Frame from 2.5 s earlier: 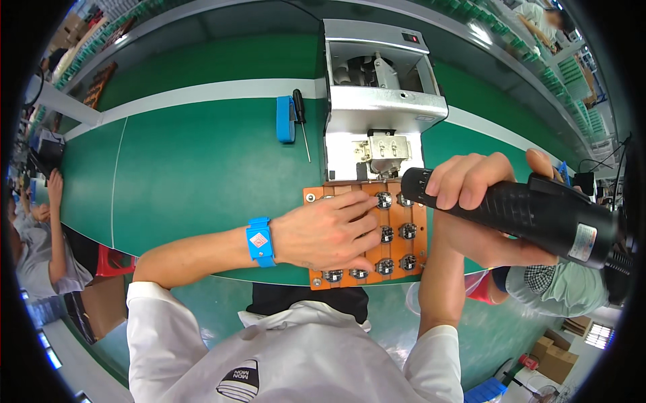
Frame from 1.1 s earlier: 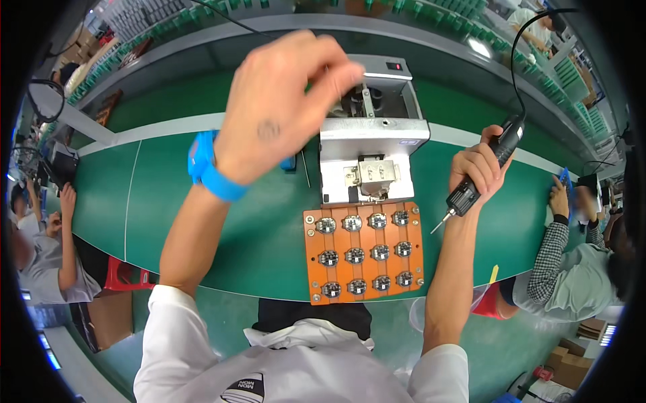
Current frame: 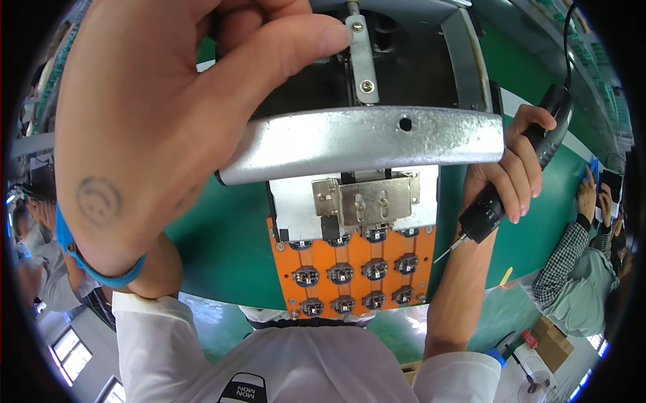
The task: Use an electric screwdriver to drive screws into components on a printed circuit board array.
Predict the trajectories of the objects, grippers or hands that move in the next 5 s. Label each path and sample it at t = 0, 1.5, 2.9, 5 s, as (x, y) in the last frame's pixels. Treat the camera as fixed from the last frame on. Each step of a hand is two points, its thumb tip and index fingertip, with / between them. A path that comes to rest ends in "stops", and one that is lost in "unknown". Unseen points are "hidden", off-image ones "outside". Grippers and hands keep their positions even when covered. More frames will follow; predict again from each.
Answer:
black electric screwdriver: (517, 166) (515, 145) (506, 135) (503, 281)
left hand: (290, 40)/(267, 37) (283, 231)/(284, 222) (343, 262)/(352, 254) (345, 266)/(369, 236)
right hand: (543, 153)/(550, 109) (559, 126)/(546, 101) (547, 125)/(526, 93) (559, 327)/(447, 200)

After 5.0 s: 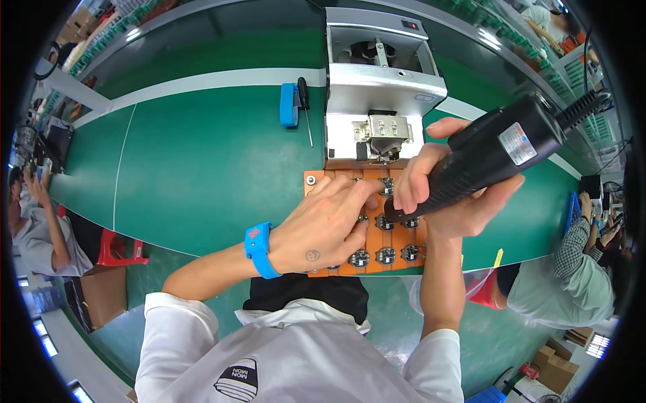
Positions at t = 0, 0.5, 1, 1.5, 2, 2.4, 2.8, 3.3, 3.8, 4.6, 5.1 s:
black electric screwdriver: (474, 161) (487, 158) (505, 169) (499, 167) (463, 174) (476, 178) (498, 183) (503, 181) (502, 172) (457, 62) (480, 103)
left hand: (357, 223)/(378, 188) (363, 227)/(387, 204) (372, 241)/(375, 227) (368, 246)/(374, 228) (347, 207)/(359, 198) (350, 213)/(368, 196) (356, 220)/(380, 199) (354, 219)/(376, 199) (357, 222)/(375, 196) (297, 199)/(300, 164) (294, 185)/(298, 176)
right hand: (540, 191)/(425, 121) (542, 181)/(441, 115) (561, 184)/(494, 112) (557, 186)/(484, 110) (503, 207)/(388, 149) (539, 207)/(440, 135) (561, 211)/(489, 123) (561, 207)/(501, 119) (568, 206)/(504, 97) (556, 119)/(374, 19) (577, 136)/(444, 18)

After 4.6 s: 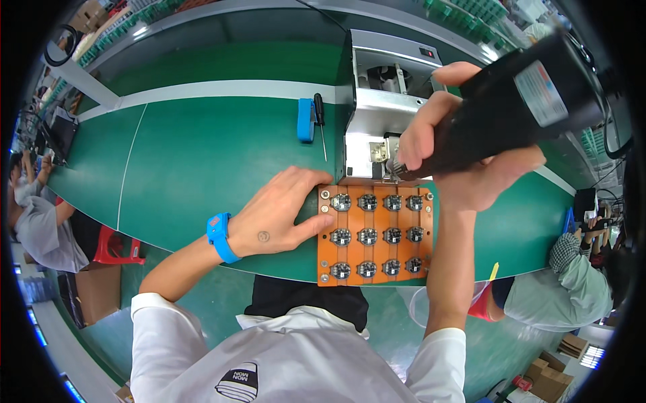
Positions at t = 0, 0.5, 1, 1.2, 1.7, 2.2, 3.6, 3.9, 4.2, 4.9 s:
black electric screwdriver: (495, 119) (502, 146) (509, 219) (506, 223) (496, 219) (514, 219) (514, 219) (506, 221) (508, 231) (542, 150)
orange fixture with circuit board array: (376, 236) (376, 235) (375, 240) (375, 240) (374, 239) (392, 237) (387, 236) (383, 236) stops
left hand: (324, 215)/(329, 182) (320, 201)/(324, 193) (319, 204)/(324, 195) (352, 242)/(360, 229) (385, 271)/(383, 245) (403, 268)/(403, 241) (391, 258)/(401, 238) (387, 256)/(397, 239) (388, 257)/(397, 239) (381, 256)/(395, 236)
right hand: (560, 173)/(425, 62) (573, 176)/(481, 69) (565, 234)/(518, 148) (558, 247)/(505, 159) (545, 250)/(485, 165) (540, 246)/(481, 191) (566, 251)/(502, 171) (552, 251)/(489, 182) (508, 260)/(489, 203) (602, 212)/(562, 67)

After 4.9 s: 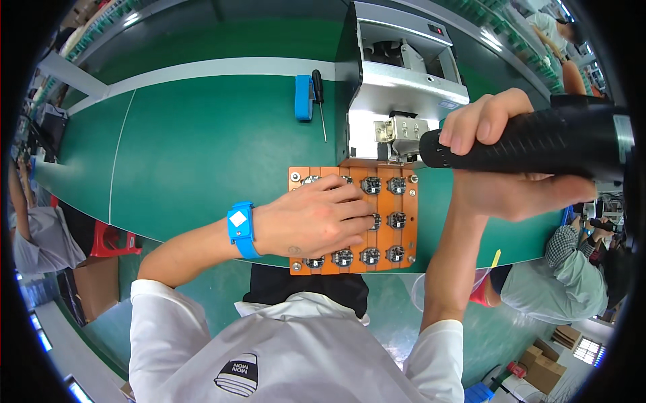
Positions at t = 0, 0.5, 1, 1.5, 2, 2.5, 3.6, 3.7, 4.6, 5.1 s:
black electric screwdriver: (527, 143) (495, 146) (509, 176) (493, 193) (492, 185) (483, 176) (501, 193) (506, 187) (508, 182) (500, 191)
orange fixture with circuit board array: (354, 222) (340, 223) (343, 223) (337, 224) stops
left hand: (354, 242)/(368, 223) (341, 243)/(355, 225) (341, 242)/(351, 227) (328, 225)/(332, 207) (337, 255)/(348, 215) (349, 265)/(359, 212) (354, 260)/(363, 211) stops
right hand: (593, 222)/(557, 53) (566, 189)/(479, 46) (563, 213)/(501, 91) (541, 239)/(501, 127) (535, 235)/(504, 123) (521, 217)/(476, 114) (544, 253)/(513, 114) (556, 259)/(530, 104) (570, 249)/(529, 91) (545, 257)/(505, 89)

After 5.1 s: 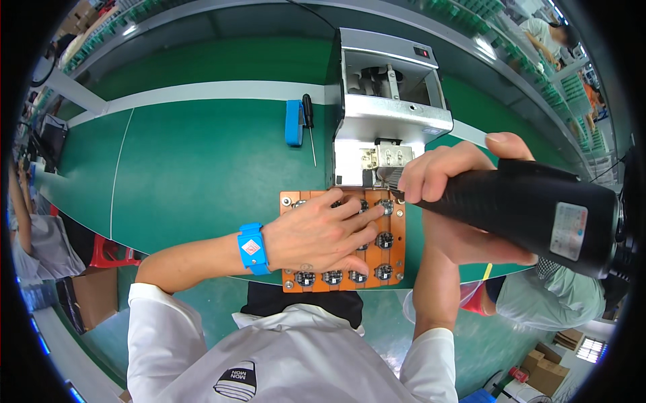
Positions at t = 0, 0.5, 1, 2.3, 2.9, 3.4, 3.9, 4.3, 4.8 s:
black electric screwdriver: (507, 207) (513, 200) (497, 212) (484, 205) (488, 206) (493, 219) (490, 232) (498, 207) (483, 197)
left hand: (362, 273)/(367, 228) (362, 271)/(366, 229) (361, 258)/(380, 217) (368, 263)/(378, 210) (365, 255)/(380, 211) (369, 237)/(371, 223) (367, 237)/(358, 228) (364, 252)/(372, 222) (367, 267)/(372, 216)
right hand: (549, 265)/(510, 108) (566, 260)/(524, 111) (550, 225)/(508, 168) (525, 238)/(463, 156) (529, 240)/(479, 151) (538, 240)/(523, 166) (535, 265)/(521, 175) (543, 249)/(501, 146) (520, 237)/(460, 145)

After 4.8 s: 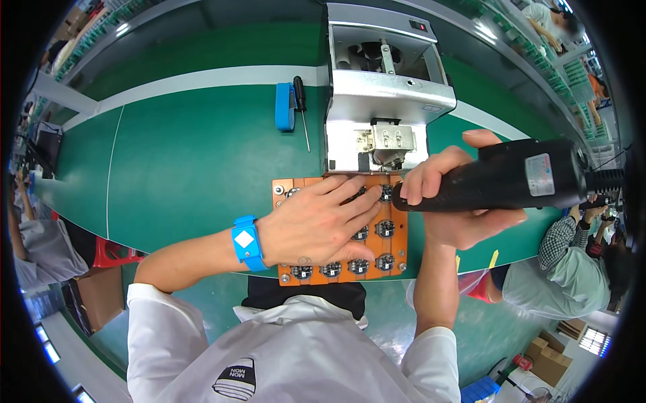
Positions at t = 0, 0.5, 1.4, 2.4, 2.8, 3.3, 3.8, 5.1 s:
black electric screwdriver: (492, 181) (484, 203) (514, 149) (497, 227) (530, 189) (521, 147) (525, 161) (485, 253)
left hand: (368, 258)/(372, 203) (369, 259)/(371, 203) (370, 258)/(373, 204) (367, 274)/(380, 229) (369, 274)/(381, 229) (371, 274)/(373, 232) (370, 273)/(374, 230) (364, 275)/(374, 230)
right hand: (532, 227)/(465, 125) (520, 237)/(448, 129) (572, 222)/(472, 70) (526, 269)/(471, 185) (578, 242)/(541, 104) (573, 227)/(470, 53) (575, 236)/(481, 58) (502, 300)/(462, 203)

